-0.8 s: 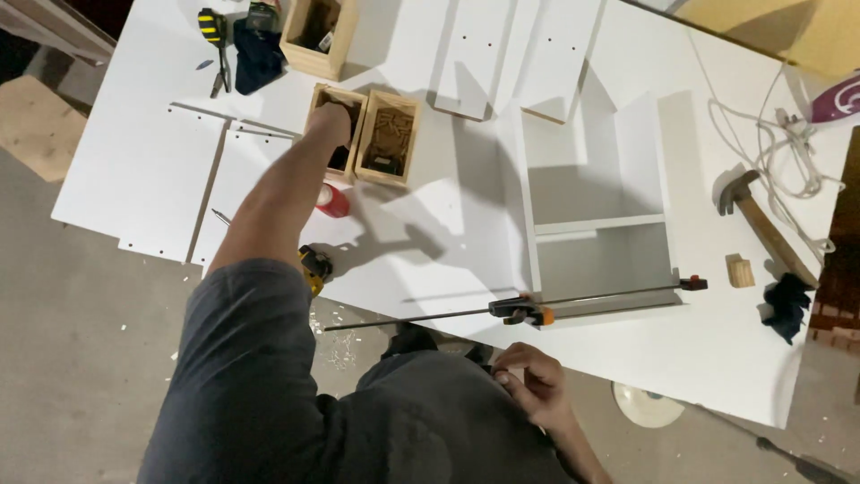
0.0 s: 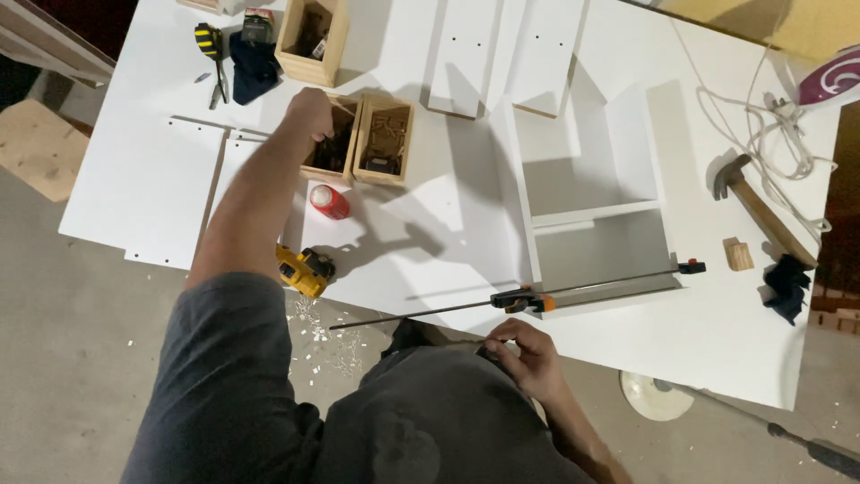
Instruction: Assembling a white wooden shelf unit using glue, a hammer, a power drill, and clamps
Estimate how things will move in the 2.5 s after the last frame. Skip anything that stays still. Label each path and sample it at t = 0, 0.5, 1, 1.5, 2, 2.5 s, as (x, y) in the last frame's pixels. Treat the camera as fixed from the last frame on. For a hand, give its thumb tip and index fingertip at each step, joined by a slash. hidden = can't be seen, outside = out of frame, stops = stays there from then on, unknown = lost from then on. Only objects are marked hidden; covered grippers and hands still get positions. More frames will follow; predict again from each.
bunch of black screws: hidden (416, 150) (621, 301) (661, 331) (644, 313) (644, 313)
single black screw: hidden hidden hidden hidden (614, 324) (626, 341)
left hand: (330, 136)/(322, 131) (421, 158)/(412, 146) (629, 312)/(617, 293) (659, 333)/(654, 324) (618, 320)/(609, 310) (629, 336)/(623, 326)
right hand: (491, 344)/(489, 345) (530, 322)/(521, 324) (633, 297)/(633, 286) (673, 333)/(666, 330) (655, 322)/(656, 314) (633, 343)/(632, 339)

